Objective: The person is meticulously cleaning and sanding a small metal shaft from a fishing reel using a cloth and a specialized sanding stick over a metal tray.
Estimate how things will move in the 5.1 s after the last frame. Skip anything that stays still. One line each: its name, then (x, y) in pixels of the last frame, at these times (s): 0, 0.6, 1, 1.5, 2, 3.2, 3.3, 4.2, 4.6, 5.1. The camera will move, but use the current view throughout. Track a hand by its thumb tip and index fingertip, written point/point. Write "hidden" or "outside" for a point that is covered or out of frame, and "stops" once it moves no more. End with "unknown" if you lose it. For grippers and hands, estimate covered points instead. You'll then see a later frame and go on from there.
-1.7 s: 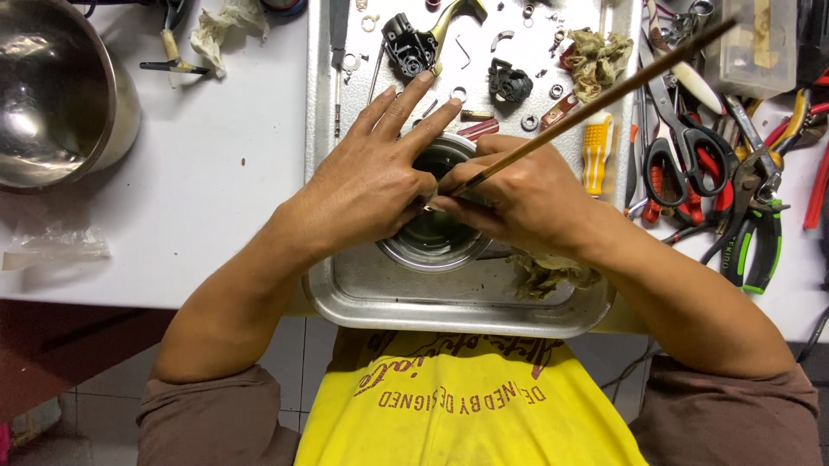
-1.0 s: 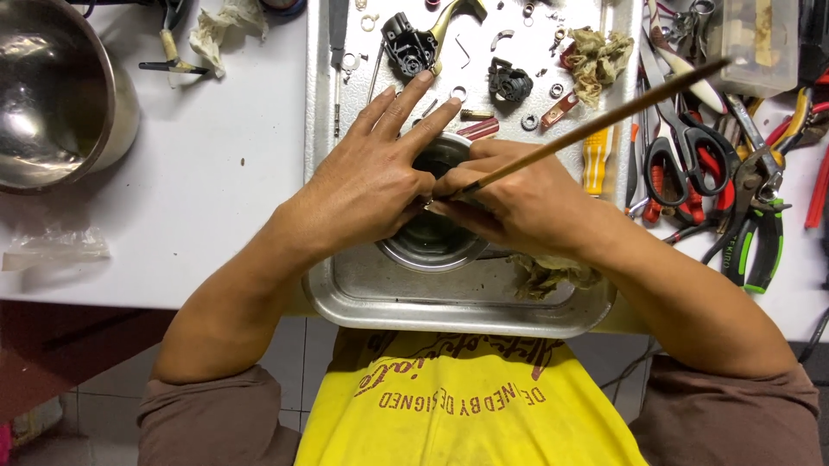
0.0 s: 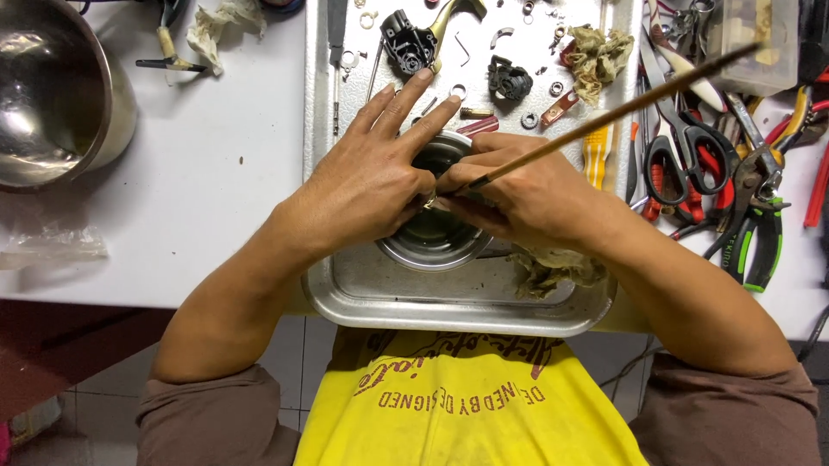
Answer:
long wooden-handled paintbrush: (583, 131) (553, 150) (545, 153) (555, 95) (553, 85) (579, 124) (582, 129) (570, 103) (566, 101) (592, 134)
left hand: (427, 203)/(420, 201) (426, 208)/(420, 201) (428, 209)/(420, 204) (424, 211)/(416, 204) (432, 215)/(426, 190) (432, 200)/(419, 194) (434, 195)/(418, 196) (436, 194)/(418, 204) (430, 189)/(414, 202) (438, 180)/(412, 186)
right hand: (445, 204)/(450, 193) (446, 201)/(454, 194) (450, 204)/(456, 195) (455, 187)/(464, 183) (454, 181)/(463, 173) (453, 193)/(458, 187) (450, 189)/(463, 187) (448, 191)/(459, 183) (450, 197)/(462, 190) (453, 194)/(464, 184)

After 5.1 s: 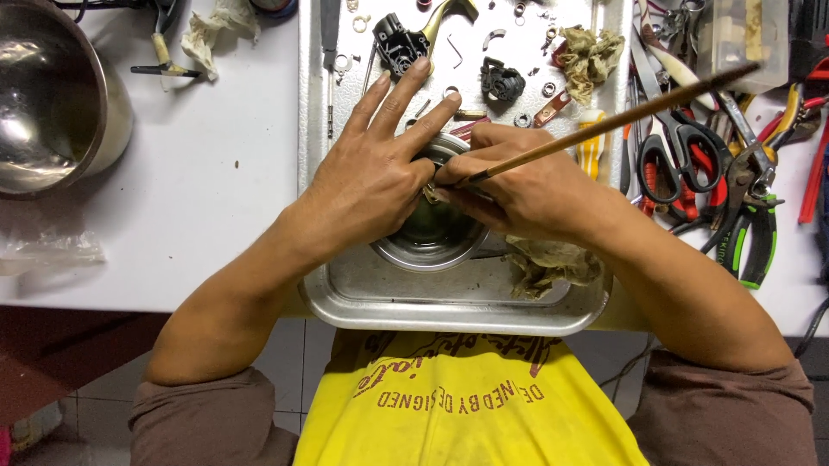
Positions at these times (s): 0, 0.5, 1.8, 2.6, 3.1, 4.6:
long wooden-handled paintbrush: (583, 133) (575, 106) (588, 115) (524, 128) (576, 107) (605, 109)
left hand: (431, 181)/(406, 187) (427, 181)/(402, 191) (429, 188)/(403, 189) (431, 186)/(405, 187) (428, 186)/(399, 191) (441, 218)/(406, 193)
right hand: (446, 194)/(457, 185) (449, 195)/(459, 184) (446, 195)/(451, 184) (456, 192)/(460, 180) (450, 197)/(452, 188) (452, 181)/(453, 167)

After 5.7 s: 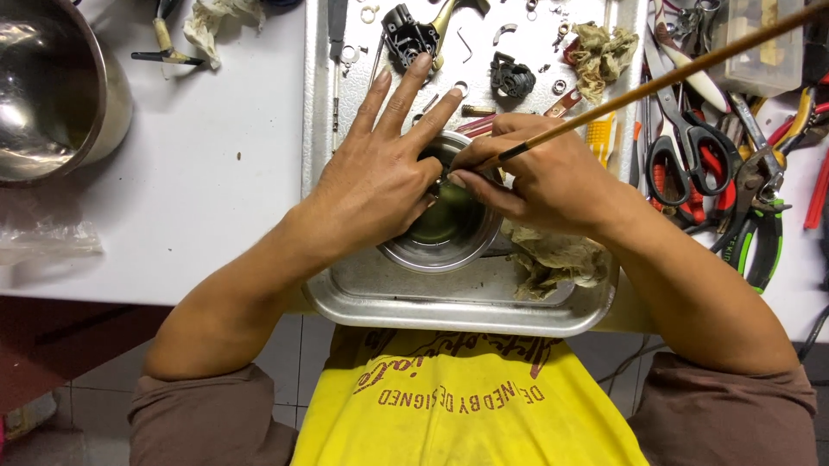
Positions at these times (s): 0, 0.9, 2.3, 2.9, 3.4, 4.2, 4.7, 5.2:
long wooden-handled paintbrush: (611, 105) (627, 130) (635, 147) (622, 130) (636, 118) (635, 106) (636, 138) (575, 91)
left hand: (438, 195)/(410, 188) (432, 189)/(408, 187) (436, 189)/(411, 183) (439, 186)/(417, 184) (437, 192)/(422, 180) (434, 187)/(436, 170) (436, 186)/(431, 169) (444, 198)/(429, 183)
right hand: (459, 178)/(460, 164) (469, 184)/(468, 165) (473, 182)/(469, 163) (467, 184)/(471, 172) (478, 170)/(478, 158) (489, 166)/(481, 158) (481, 177)/(479, 163) (467, 166)/(479, 171)

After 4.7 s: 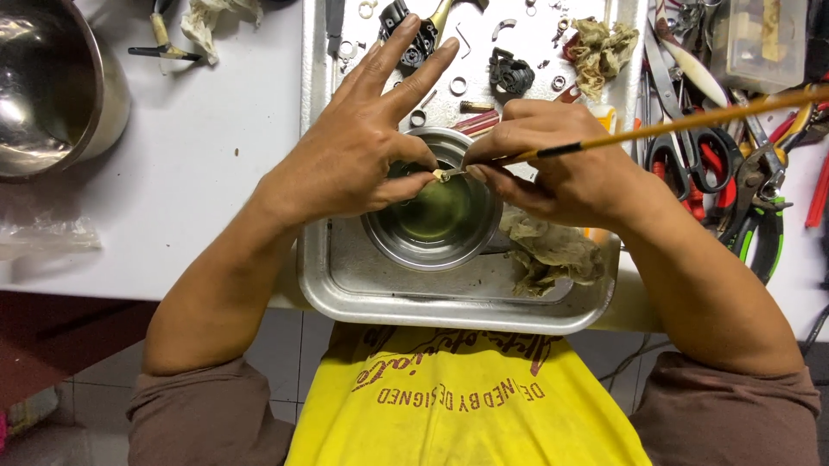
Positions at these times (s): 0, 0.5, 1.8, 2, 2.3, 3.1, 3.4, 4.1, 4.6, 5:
long wooden-handled paintbrush: (635, 133) (573, 86) (568, 68) (586, 92) (606, 106) (620, 147) (612, 147) (622, 138) (622, 129) (617, 121)
left hand: (434, 182)/(428, 165) (442, 194)/(427, 179) (437, 188)/(413, 176) (438, 195)/(414, 184) (434, 181)/(400, 195) (434, 175)/(406, 189) (433, 177)/(404, 193) (431, 162)/(396, 176) (421, 180)/(392, 179) (421, 178)/(394, 178)
right hand: (478, 173)/(476, 159) (464, 162)/(476, 167) (473, 142)/(477, 141) (456, 179)/(461, 167) (453, 182)/(461, 167) (455, 184)/(460, 171) (456, 195)/(463, 179) (453, 178)/(464, 165) (452, 172)/(458, 158) (455, 177)/(465, 163)

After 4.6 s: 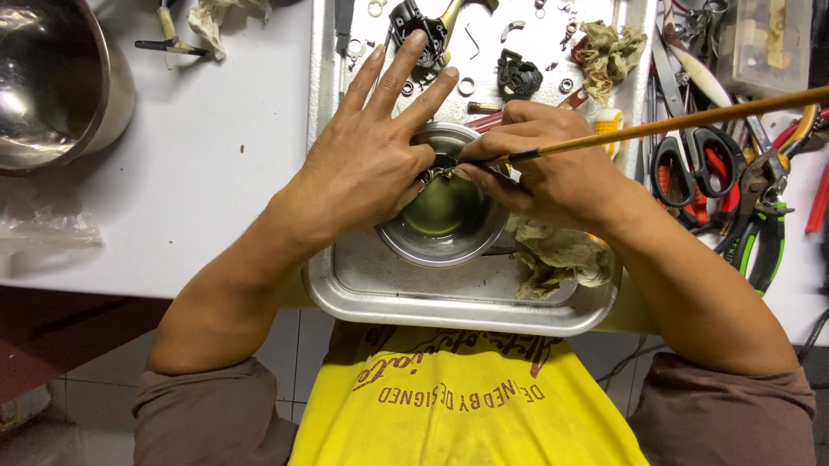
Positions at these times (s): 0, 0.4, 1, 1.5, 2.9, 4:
long wooden-handled paintbrush: (632, 132) (628, 124) (628, 140) (624, 161) (578, 129) (586, 122)
left hand: (429, 179)/(399, 178) (429, 178)/(402, 177) (438, 169)/(402, 184) (436, 158)/(418, 171) (450, 175)/(437, 158) (445, 174)/(432, 164)
right hand: (460, 172)/(467, 158) (463, 177)/(474, 163) (463, 183)/(468, 166) (466, 196)/(461, 178) (451, 177)/(465, 173) (452, 184)/(467, 174)

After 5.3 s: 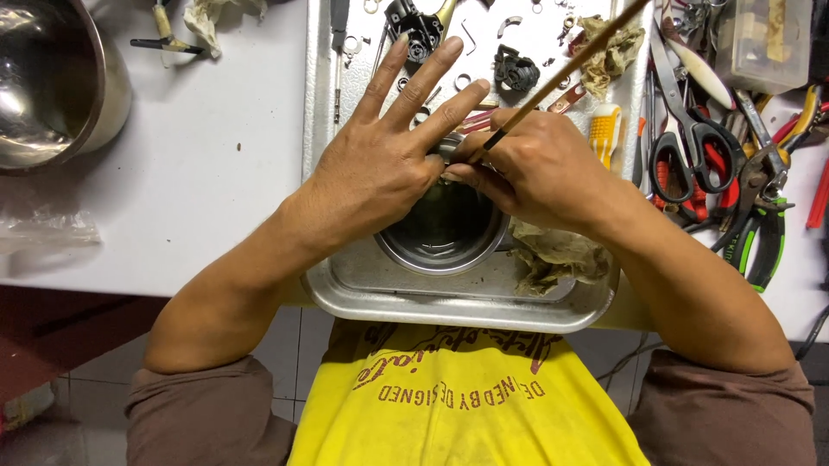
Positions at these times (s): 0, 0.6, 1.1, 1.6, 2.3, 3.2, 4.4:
long wooden-handled paintbrush: (560, 76) (601, 105) (611, 119) (593, 135) (577, 109) (566, 85) (558, 96)
left hand: (455, 167)/(480, 105) (438, 156)/(417, 166) (437, 157)/(420, 172) (445, 171)/(438, 147) (455, 180)/(430, 151) (437, 150)/(430, 150) (443, 167)/(460, 134)
right hand: (455, 166)/(457, 155) (455, 180)/(461, 163) (462, 184)/(466, 166) (445, 179)/(457, 166) (441, 170)/(457, 160) (448, 179)/(458, 165) (449, 178)/(459, 166)

